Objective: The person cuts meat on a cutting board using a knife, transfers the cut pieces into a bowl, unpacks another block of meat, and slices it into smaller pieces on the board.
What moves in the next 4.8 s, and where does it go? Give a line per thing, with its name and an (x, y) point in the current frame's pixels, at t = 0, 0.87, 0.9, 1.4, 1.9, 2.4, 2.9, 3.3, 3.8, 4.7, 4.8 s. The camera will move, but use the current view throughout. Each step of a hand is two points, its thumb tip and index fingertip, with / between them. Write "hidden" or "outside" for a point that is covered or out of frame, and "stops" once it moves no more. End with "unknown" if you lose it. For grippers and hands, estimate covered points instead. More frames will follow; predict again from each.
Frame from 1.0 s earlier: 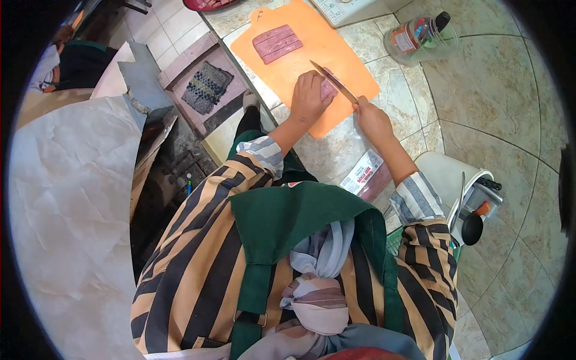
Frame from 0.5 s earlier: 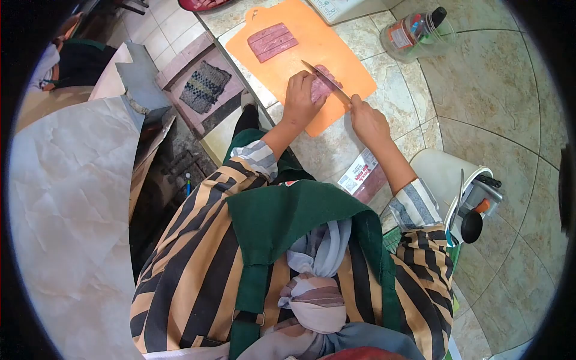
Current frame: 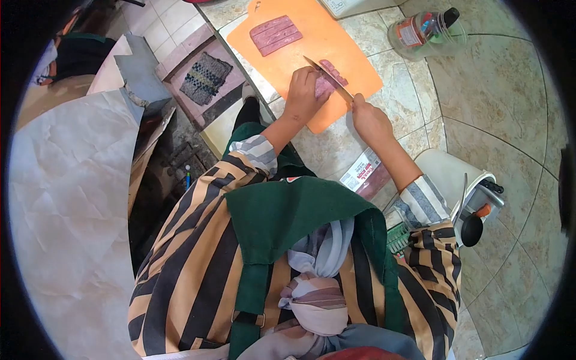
kitchen knife: (333, 82) (335, 85) (338, 89) (338, 80) (330, 87) (329, 88) (333, 90) (327, 86) (323, 88) stops
block of pink meat strips: (322, 85) (323, 86) (322, 85) (320, 88) (318, 90) (317, 91) (318, 91) (314, 92) stops
left hand: (329, 91)/(320, 74) (329, 91)/(320, 75) (329, 91)/(320, 74) (327, 97)/(318, 76) (323, 98)/(315, 78) (323, 97)/(315, 78) (324, 97)/(315, 79) (319, 102)/(310, 81) stops
right hand: (353, 104)/(360, 107) (353, 109)/(359, 111) (355, 112)/(361, 114) (355, 105)/(362, 107) (350, 107)/(357, 109) (345, 109)/(353, 111) (353, 113)/(361, 114) (348, 108)/(355, 111) (342, 109)/(350, 112) stops

